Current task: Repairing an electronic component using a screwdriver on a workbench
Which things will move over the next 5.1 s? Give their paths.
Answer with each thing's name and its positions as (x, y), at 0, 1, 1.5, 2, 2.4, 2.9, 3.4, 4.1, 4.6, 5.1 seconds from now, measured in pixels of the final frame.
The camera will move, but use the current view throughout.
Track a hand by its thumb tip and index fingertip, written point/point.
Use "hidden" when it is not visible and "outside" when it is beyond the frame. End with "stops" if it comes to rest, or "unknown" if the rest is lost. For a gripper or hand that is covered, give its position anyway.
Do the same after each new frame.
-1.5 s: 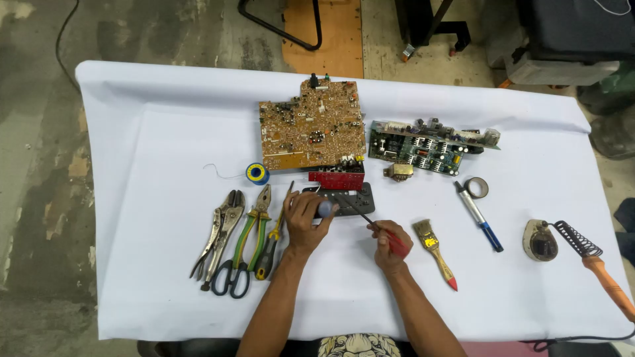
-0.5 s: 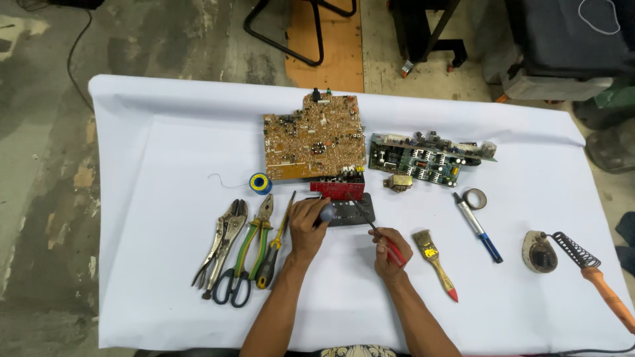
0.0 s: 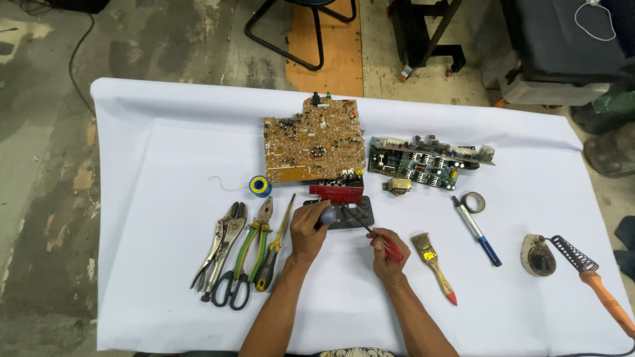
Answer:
red-handled screwdriver: (382, 241) (387, 231) (378, 201) (378, 206) (377, 215) (374, 203) (372, 207) (381, 212) (376, 198) (368, 200)
stubby blue screwdriver: (327, 215) (323, 207) (326, 199) (325, 207) (325, 208) (322, 204) (320, 197) (324, 201) (323, 199) (329, 198)
left hand: (331, 214)/(329, 202) (340, 208)/(322, 205) (340, 203)/(324, 199) (337, 206)/(326, 201) stops
right hand: (375, 243)/(373, 232) (383, 227)/(377, 221) (366, 193)/(377, 185) (355, 203)/(362, 192) (354, 209)/(361, 199) (355, 202)/(365, 187) (353, 206)/(357, 191) (355, 206)/(361, 202) (352, 205)/(359, 187) (346, 206)/(347, 198)

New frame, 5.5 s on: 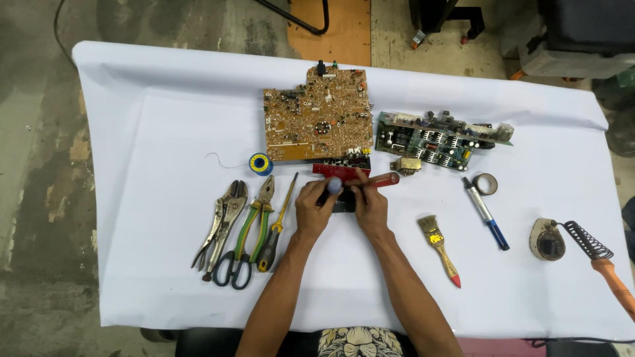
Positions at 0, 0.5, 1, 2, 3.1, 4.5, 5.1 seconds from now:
red-handled screwdriver: (375, 181) (393, 185) (391, 185) (377, 197) (380, 204) (389, 191) (381, 178)
stubby blue screwdriver: (333, 185) (330, 186) (328, 184) (333, 202) (334, 205) (333, 196) (332, 194)
left hand: (340, 191)/(333, 180) (339, 189)/(330, 181) (338, 189)/(327, 182) (339, 208)/(339, 193) (341, 211)/(337, 200) (342, 200)/(338, 187) (343, 197)/(337, 187)
right hand: (355, 188)/(356, 171) (364, 187)/(367, 187) (365, 189)/(364, 187) (354, 203)/(356, 203) (358, 205)/(359, 201) (361, 192)/(362, 187) (358, 185)/(358, 184)

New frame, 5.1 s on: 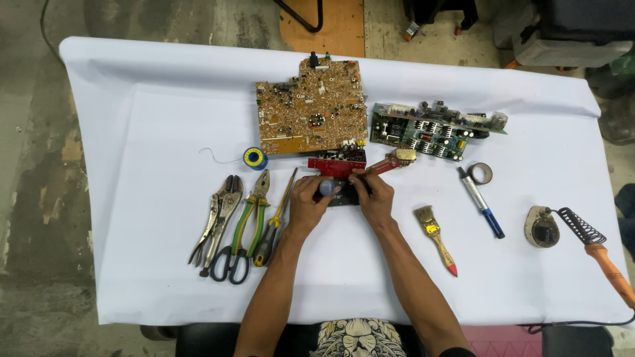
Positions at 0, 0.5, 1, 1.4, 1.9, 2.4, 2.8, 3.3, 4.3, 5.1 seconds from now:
red-handled screwdriver: (375, 170) (371, 174) (372, 170) (369, 171) (369, 172) (372, 174) (386, 173) (375, 187) (376, 186) (374, 193)
stubby blue screwdriver: (326, 187) (323, 183) (320, 181) (321, 181) (323, 183) (325, 189) (324, 201) (349, 243) hidden (273, 211)
left hand: (338, 189)/(331, 180) (334, 186)/(326, 179) (333, 185)/(322, 166) (331, 184)/(321, 163) (334, 183)/(326, 168) (335, 189)/(327, 176) (332, 199)/(322, 187) (354, 240)/(352, 228) (281, 216)/(278, 189) (226, 156)/(215, 163)

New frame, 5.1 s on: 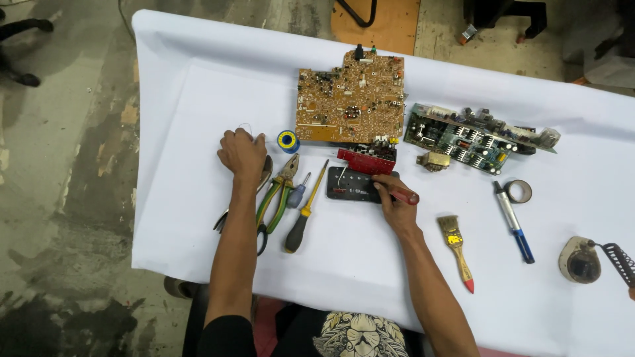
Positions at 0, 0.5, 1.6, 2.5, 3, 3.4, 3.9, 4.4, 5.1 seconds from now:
red-handled screwdriver: (399, 194) (403, 190) (403, 189) (412, 182) (412, 187) (413, 182) (410, 187) (417, 180) (417, 180)
left hand: (261, 137)/(251, 143) (258, 137)/(257, 137) (259, 126)/(257, 126) (348, 176)/(336, 160) (305, 177)/(303, 166) (348, 173)/(340, 170) (350, 179)/(349, 176) (360, 176)/(354, 176) (363, 178)/(347, 167)

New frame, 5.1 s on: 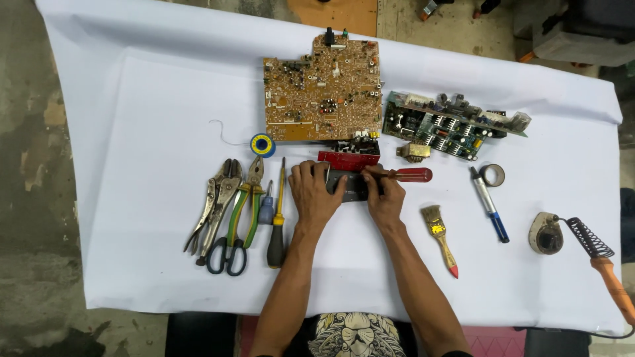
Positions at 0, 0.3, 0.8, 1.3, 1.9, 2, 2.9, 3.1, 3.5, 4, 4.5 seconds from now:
left hand: (345, 177)/(327, 167) (345, 181)/(329, 173) (342, 169)/(319, 157) (342, 156)/(341, 153) (339, 154)/(339, 149) (339, 153)/(340, 151) (347, 153)/(348, 152) stops

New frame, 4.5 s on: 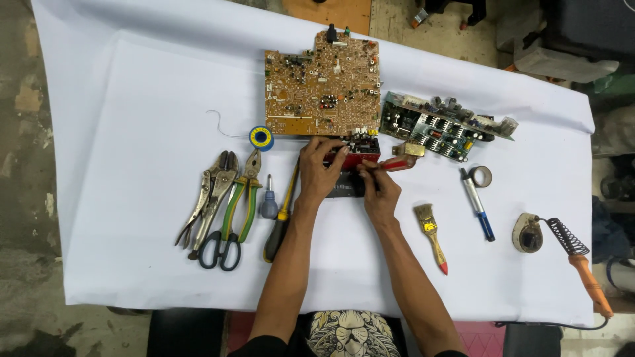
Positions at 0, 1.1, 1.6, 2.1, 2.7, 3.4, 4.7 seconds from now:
red-handled screwdriver: (389, 166) (384, 166) (392, 178) (398, 181) (407, 174) (398, 166) (397, 177)
right hand: (363, 170)/(362, 168) (359, 172)/(362, 167) (368, 172)/(396, 147) (391, 170)/(395, 162) (401, 171)/(396, 164) (385, 166)/(384, 156) (389, 173)/(402, 163)

